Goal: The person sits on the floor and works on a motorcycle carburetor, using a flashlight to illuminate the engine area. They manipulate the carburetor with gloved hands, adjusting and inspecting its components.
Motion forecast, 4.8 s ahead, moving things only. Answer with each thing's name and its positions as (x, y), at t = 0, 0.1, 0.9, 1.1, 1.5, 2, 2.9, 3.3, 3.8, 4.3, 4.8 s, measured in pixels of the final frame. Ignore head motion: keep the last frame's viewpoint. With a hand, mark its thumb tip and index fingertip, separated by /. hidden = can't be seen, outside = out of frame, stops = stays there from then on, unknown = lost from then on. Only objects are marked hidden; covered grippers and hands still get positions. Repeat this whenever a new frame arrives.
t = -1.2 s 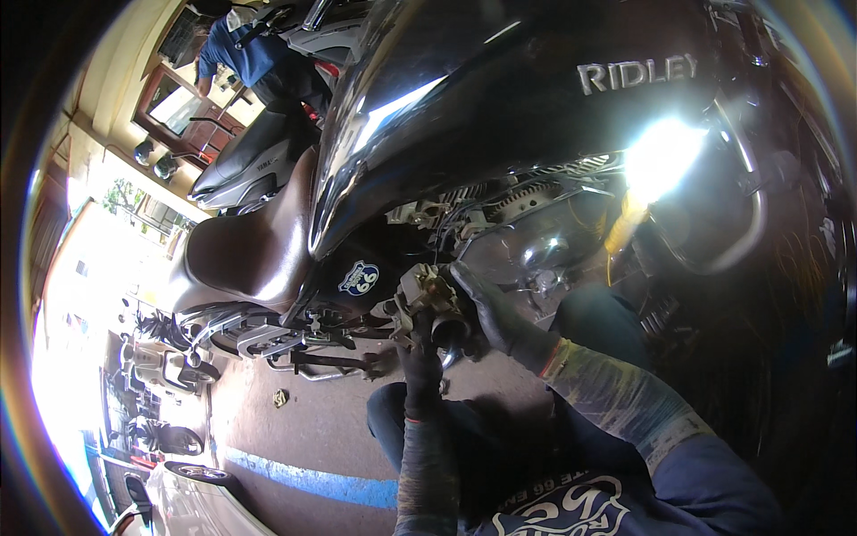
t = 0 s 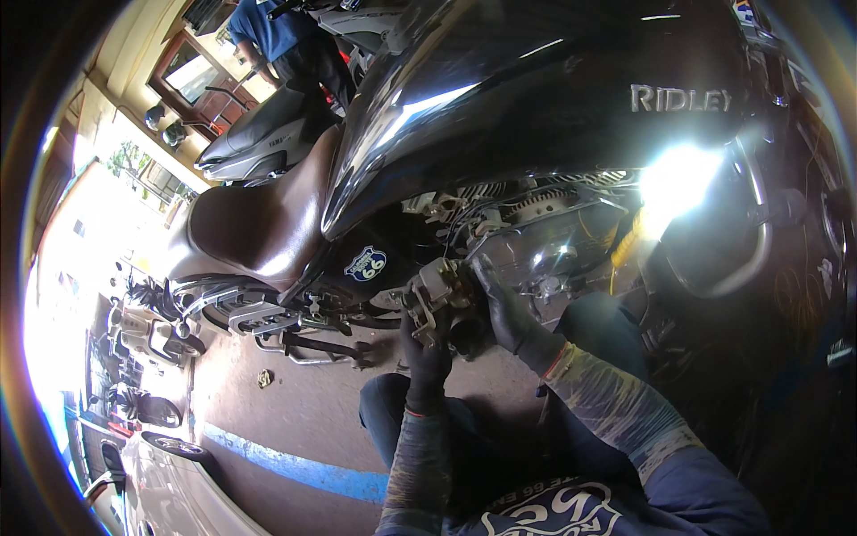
metal motorcycle carburetor: (442, 300) (442, 299) (449, 295) (449, 296) (451, 297) (461, 295) (525, 293) (499, 296) (498, 299) (495, 294) (512, 288)
left hand: (436, 310)/(428, 285) (445, 308)/(420, 278) (440, 306)/(430, 281) (442, 304)/(428, 277) (450, 307)/(431, 276) (460, 306)/(431, 274) (516, 292)/(504, 270) (500, 304)/(496, 286) (491, 308)/(504, 298) (491, 306)/(500, 299) (506, 284)/(499, 268)
right hand: (476, 258)/(442, 265) (480, 256)/(443, 265) (479, 264)/(456, 256) (482, 271)/(457, 255) (474, 263)/(449, 261) (483, 260)/(463, 258) (534, 252)/(517, 249) (511, 254)/(486, 265) (521, 267)/(503, 260) (517, 266)/(493, 262) (522, 249)/(497, 261)

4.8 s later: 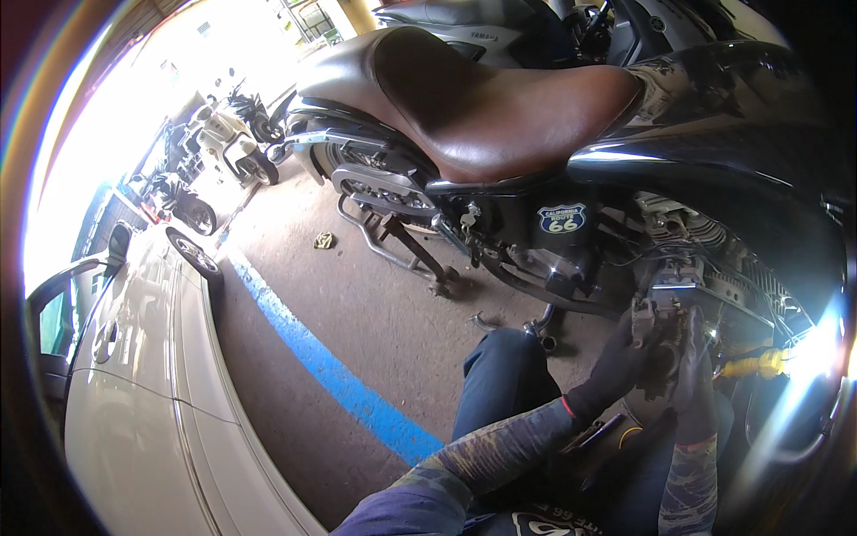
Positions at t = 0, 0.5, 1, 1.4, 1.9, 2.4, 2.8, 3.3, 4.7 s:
metal motorcycle carburetor: (659, 338) (662, 334) (637, 336) (634, 329) (633, 325) (589, 298) (577, 313) (592, 320) (583, 393)
left hand: (657, 330)/(651, 308) (656, 330)/(653, 315) (634, 344)/(643, 345) (617, 322)/(625, 333) (610, 323)/(617, 325) (612, 331)/(618, 312) (590, 311)/(590, 287) (622, 333)/(623, 313) (581, 381)/(597, 393)
right hand: (697, 316)/(665, 305) (688, 312)/(658, 301) (668, 324)/(662, 298) (653, 331)/(659, 296) (668, 319)/(654, 295) (635, 299)/(626, 289) (642, 285)/(618, 297) (659, 275)/(637, 291) (578, 400)/(588, 371)

